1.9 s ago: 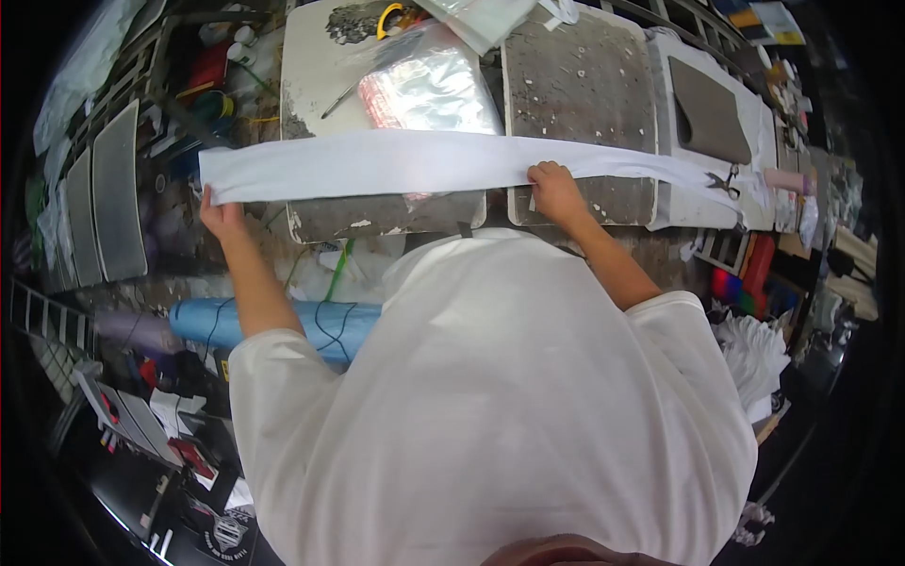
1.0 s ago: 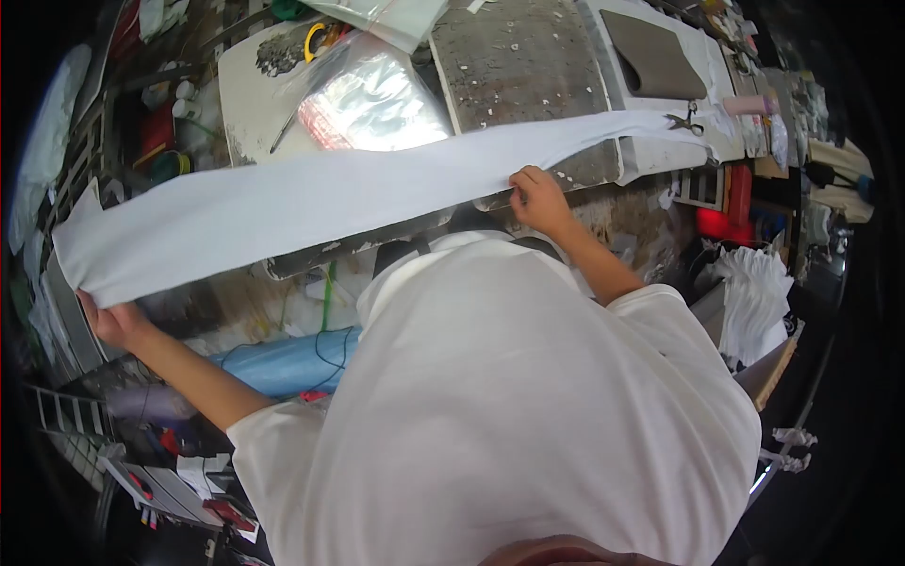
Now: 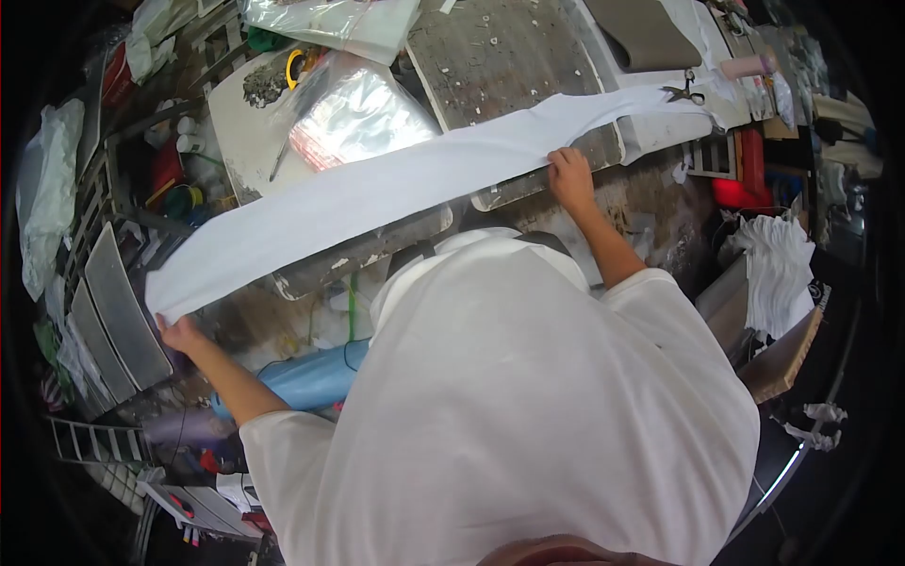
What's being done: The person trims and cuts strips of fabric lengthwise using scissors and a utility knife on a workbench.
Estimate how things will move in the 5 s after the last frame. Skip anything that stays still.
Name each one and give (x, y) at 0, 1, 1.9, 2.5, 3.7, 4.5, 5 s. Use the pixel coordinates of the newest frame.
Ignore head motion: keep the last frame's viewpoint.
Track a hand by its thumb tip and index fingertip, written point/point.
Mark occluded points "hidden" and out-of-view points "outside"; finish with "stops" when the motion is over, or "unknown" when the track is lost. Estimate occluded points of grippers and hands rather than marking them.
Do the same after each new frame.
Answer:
long white fabric strip: (438, 167) (444, 162) (512, 133) (594, 110) (672, 98) (687, 109) (658, 113)
left hand: (157, 313)/(156, 300) (166, 329)/(165, 315) (407, 307)/(407, 304) (616, 182)/(615, 183) (690, 117)/(692, 121) (716, 122)/(712, 128) (693, 141)/(689, 145)
right hand: (552, 167)/(551, 160) (551, 93)/(550, 89) (627, 128)/(623, 118) (669, 136)/(668, 136) (717, 83)/(714, 80) (706, 93)/(700, 77) (699, 90)/(691, 83)

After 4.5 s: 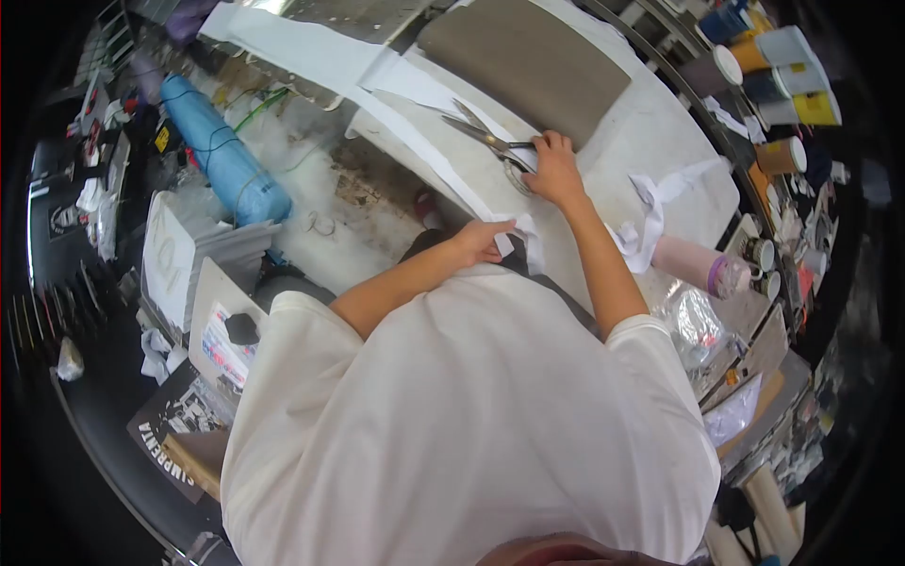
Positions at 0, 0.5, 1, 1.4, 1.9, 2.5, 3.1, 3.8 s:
long white fabric strip: (361, 71) (350, 69) (333, 67) (305, 56) (335, 60) (334, 61) (313, 57) (313, 64)
large metal scissors: (499, 146) (501, 147) (521, 159) (548, 143) (612, 181) (468, 108) (378, 92) (378, 100)
left hand: (511, 221)/(510, 233) (422, 178)/(421, 183) (365, 97)/(353, 113) (360, 93)/(360, 98) (374, 102)/(370, 108) (391, 116)/(386, 123) (375, 119)/(375, 122) (377, 121)/(378, 126)
right hand: (532, 171)/(539, 142) (531, 166)/(529, 149) (533, 169)/(536, 158) (540, 164)/(549, 140) (625, 229)/(636, 190) (482, 116)/(477, 121) (376, 84)/(381, 101) (374, 111)/(381, 103)

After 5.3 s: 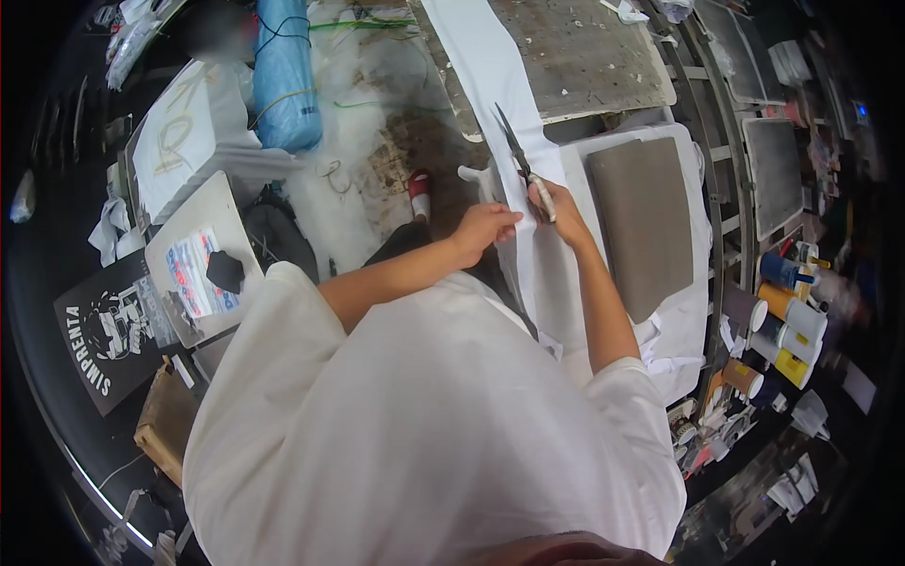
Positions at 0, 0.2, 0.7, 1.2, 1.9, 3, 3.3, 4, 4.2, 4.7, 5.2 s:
long white fabric strip: (516, 113) (512, 110) (510, 101) (507, 93) (501, 86) (493, 73) (494, 72) (489, 65) (488, 63) (486, 57) (481, 53)
large metal scissors: (522, 161) (518, 161) (514, 150) (506, 142) (500, 126) (485, 98) (485, 100) (474, 78) (472, 80) (467, 70) (462, 62)
left hand: (520, 216)/(516, 222) (519, 217)/(515, 222) (519, 220)/(514, 227) (521, 222)/(515, 229) (520, 224)/(513, 233) (520, 233)/(515, 240) (519, 233)/(514, 241) (515, 239)/(508, 247) (514, 238)/(508, 245) (512, 240)/(504, 248) (511, 245)/(502, 251)
right hand: (526, 189)/(524, 178) (520, 186)/(522, 174) (517, 176)/(519, 167) (510, 162)/(512, 158) (499, 148)/(506, 145) (485, 115)/(490, 118) (484, 115)/(490, 118) (476, 97)/(480, 102) (473, 93)/(478, 107) (465, 82)/(471, 97) (458, 73)/(465, 87)

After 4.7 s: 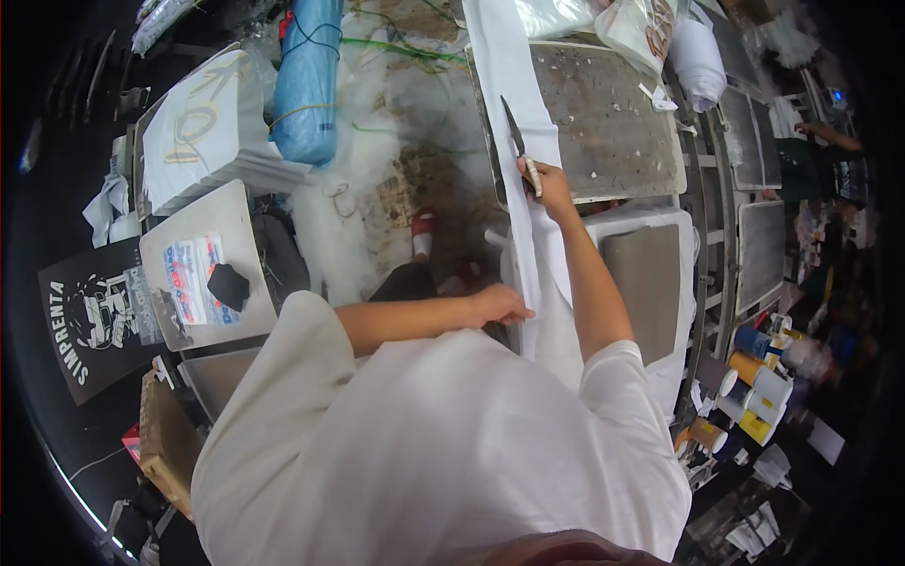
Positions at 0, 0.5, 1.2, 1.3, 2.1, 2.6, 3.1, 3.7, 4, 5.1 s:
long white fabric strip: (539, 136) (536, 130) (531, 121) (531, 120) (525, 106) (521, 99) (517, 90) (522, 93) (522, 91) (516, 82)
large metal scissors: (519, 144) (515, 134) (511, 116) (509, 118) (504, 99) (501, 91) (496, 83) stops
left hand: (533, 312)/(524, 318) (532, 317)/(522, 321) (526, 320)/(516, 324) (525, 321)/(515, 325) (514, 331)/(506, 332) (514, 332)/(503, 334) (514, 333)/(503, 333) (479, 81)/(466, 81) (482, 86)/(474, 90) (491, 85)/(477, 79)
right hand: (517, 159)/(515, 170) (512, 147)/(511, 158) (507, 132)/(508, 148) (506, 133)/(508, 150) (502, 112)/(509, 135) (501, 106)/(505, 124) (494, 96)/(502, 118) (496, 93)/(498, 114) stops

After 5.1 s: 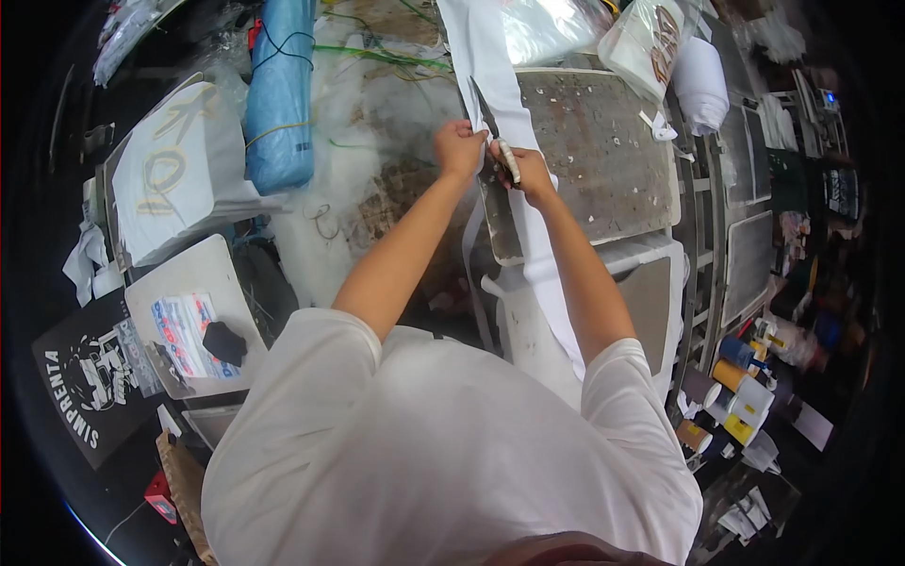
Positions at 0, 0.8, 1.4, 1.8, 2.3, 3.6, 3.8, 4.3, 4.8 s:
long white fabric strip: (515, 127) (513, 119) (509, 115) (502, 101) (498, 91) (493, 75) (491, 74) (496, 137) (492, 135)
large metal scissors: (493, 130) (486, 112) (481, 103) (473, 94) (471, 85) (467, 62) (465, 63) (460, 57) (457, 51)
left hand: (487, 132)/(471, 123) (481, 139)/(472, 133) (478, 143)/(469, 134) (477, 142)/(469, 132) (478, 143)/(471, 131) (471, 151)/(465, 134) (469, 151)/(464, 134) (468, 153)/(464, 138) (462, 159)/(459, 142)
right hand: (491, 143)/(492, 161) (482, 126)/(483, 150) (477, 120)/(482, 144) (470, 109)/(478, 136) (469, 98)/(480, 128) (464, 75)/(475, 105) (461, 75)/(473, 103) (456, 67)/(471, 96) (450, 64)/(467, 91)

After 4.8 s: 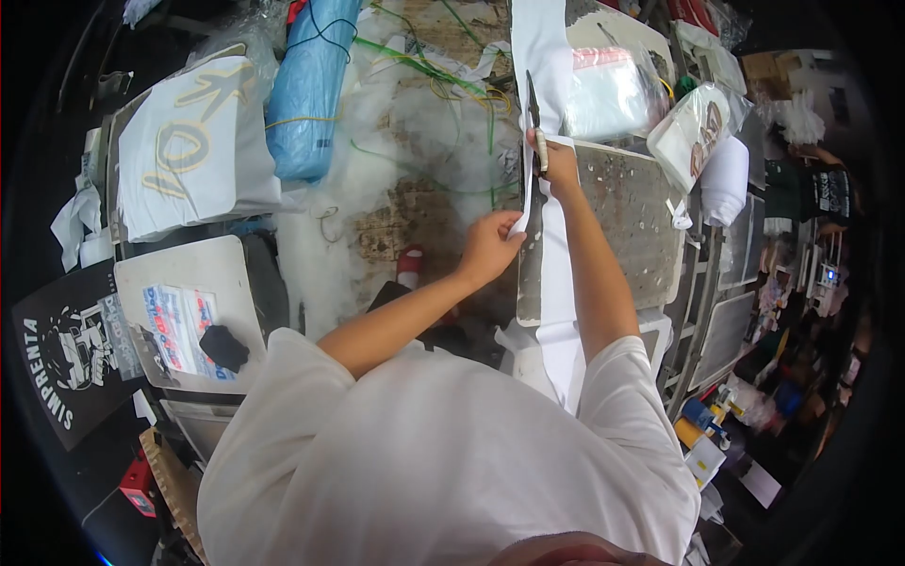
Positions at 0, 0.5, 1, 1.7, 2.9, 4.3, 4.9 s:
long white fabric strip: (554, 219) (555, 217) (556, 202) (557, 188) (577, 238) (567, 397) (542, 310)
large metal scissors: (536, 117) (535, 107) (536, 96) (538, 75) (578, 319) (581, 479) (597, 322)
left hand: (521, 235)/(521, 216) (512, 236)/(510, 218) (512, 243)/(515, 221) (507, 244)/(509, 225) (527, 253)/(526, 243) (544, 419)/(539, 405) (533, 121)/(520, 129)
right hand: (527, 130)/(533, 159) (526, 123)/(534, 147) (530, 107)/(532, 133) (532, 87)/(532, 119) (571, 330)/(587, 320) (573, 490)/(582, 489) (583, 333)/(597, 336)

